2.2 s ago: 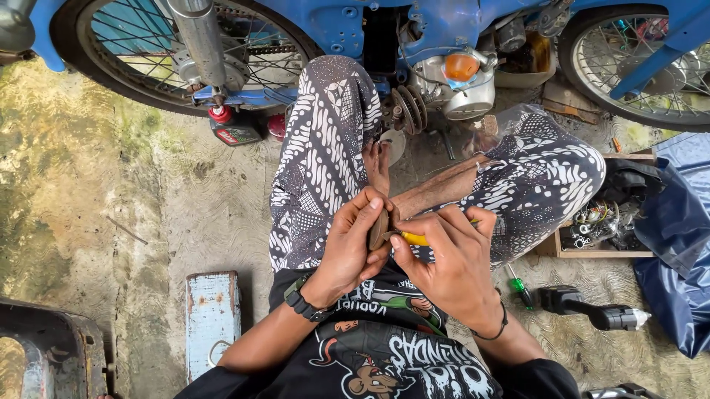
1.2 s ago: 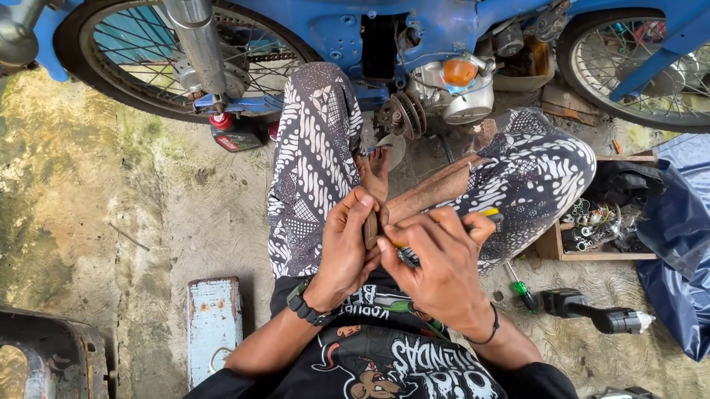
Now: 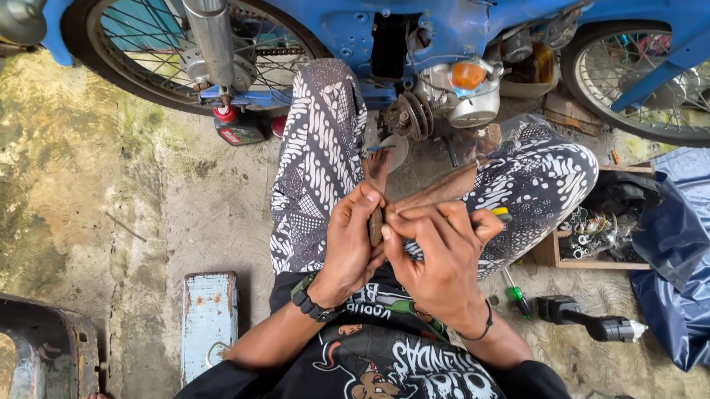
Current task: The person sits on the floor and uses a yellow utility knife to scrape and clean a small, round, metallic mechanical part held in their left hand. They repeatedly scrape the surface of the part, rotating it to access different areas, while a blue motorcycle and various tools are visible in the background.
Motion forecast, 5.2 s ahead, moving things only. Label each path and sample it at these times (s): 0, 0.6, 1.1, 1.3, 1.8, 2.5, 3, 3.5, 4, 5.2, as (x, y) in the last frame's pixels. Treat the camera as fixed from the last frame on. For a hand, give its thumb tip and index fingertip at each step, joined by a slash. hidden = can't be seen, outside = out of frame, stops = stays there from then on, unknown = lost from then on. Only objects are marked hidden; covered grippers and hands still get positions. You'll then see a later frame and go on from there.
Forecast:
yellow utility knife: (447, 219) (454, 220) (453, 220) (456, 219) (462, 213) (458, 222) (456, 220) (457, 219) (456, 221) (457, 213)
right hand: (383, 225)/(397, 231) (395, 221)/(407, 228) (392, 223)/(407, 236) (394, 222)/(410, 235) (393, 215)/(408, 228) (385, 228)/(407, 243) (384, 227)/(404, 244) (383, 230)/(406, 236) (385, 225)/(404, 245) (382, 215)/(401, 228)

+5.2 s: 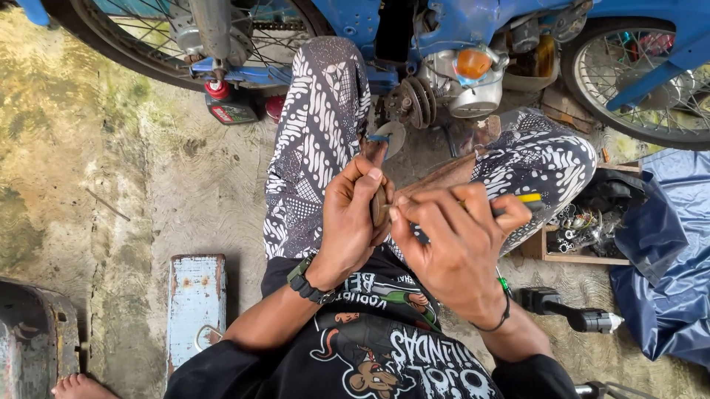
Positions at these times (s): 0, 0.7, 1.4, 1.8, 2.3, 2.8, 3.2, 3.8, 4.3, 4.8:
small round rusty metal part: (378, 206) (380, 207) (375, 203) (370, 198) (386, 187) (368, 193) (400, 203) (397, 193) (396, 200) (395, 199)
yellow utility knife: (466, 204) (466, 201) (461, 208) (446, 212) (448, 202) (434, 203) (434, 207) (455, 208) (466, 215) (467, 216)
left hand: (378, 169)/(380, 192) (375, 168)/(381, 187) (370, 168)/(372, 188) (363, 163)/(367, 186) (402, 186)/(402, 168) (378, 176)/(364, 176) (422, 209)/(428, 175) (406, 193)/(416, 167) (405, 203)/(414, 176) (406, 201)/(413, 174)
right hand: (389, 203)/(407, 218) (392, 198)/(408, 216) (385, 205)/(409, 227) (376, 210)/(395, 233) (438, 191)/(432, 190) (418, 198)/(416, 188) (417, 207)/(419, 188) (431, 206)/(444, 187) (415, 207)/(428, 211) (408, 208)/(417, 215)

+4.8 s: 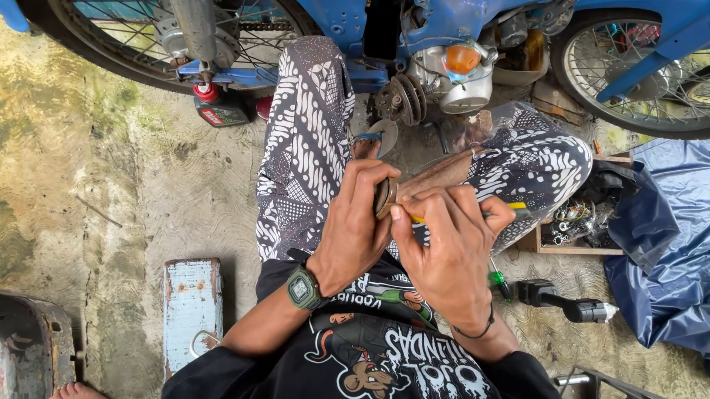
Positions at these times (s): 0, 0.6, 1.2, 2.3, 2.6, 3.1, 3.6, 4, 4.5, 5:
yellow utility knife: (455, 213) (458, 206) (460, 203) (456, 204) (454, 206) (449, 205) (456, 197) (457, 201) stops
left hand: (395, 199)/(401, 172) (392, 196)/(399, 172) (386, 198)/(398, 173) (389, 192)/(394, 169) (387, 190)/(393, 167) (388, 190)/(393, 163) (385, 190)/(395, 168) (384, 189)/(396, 166) (385, 195)/(400, 172) (386, 198)/(403, 175)
right hand: (396, 206)/(405, 213) (404, 195)/(412, 204) (409, 192)/(416, 202) (404, 193)/(409, 201) (397, 197)/(406, 207) (396, 197)/(403, 206) (403, 190)/(410, 200) (404, 193)/(410, 203) (411, 188)/(419, 200) (413, 188)/(421, 200)

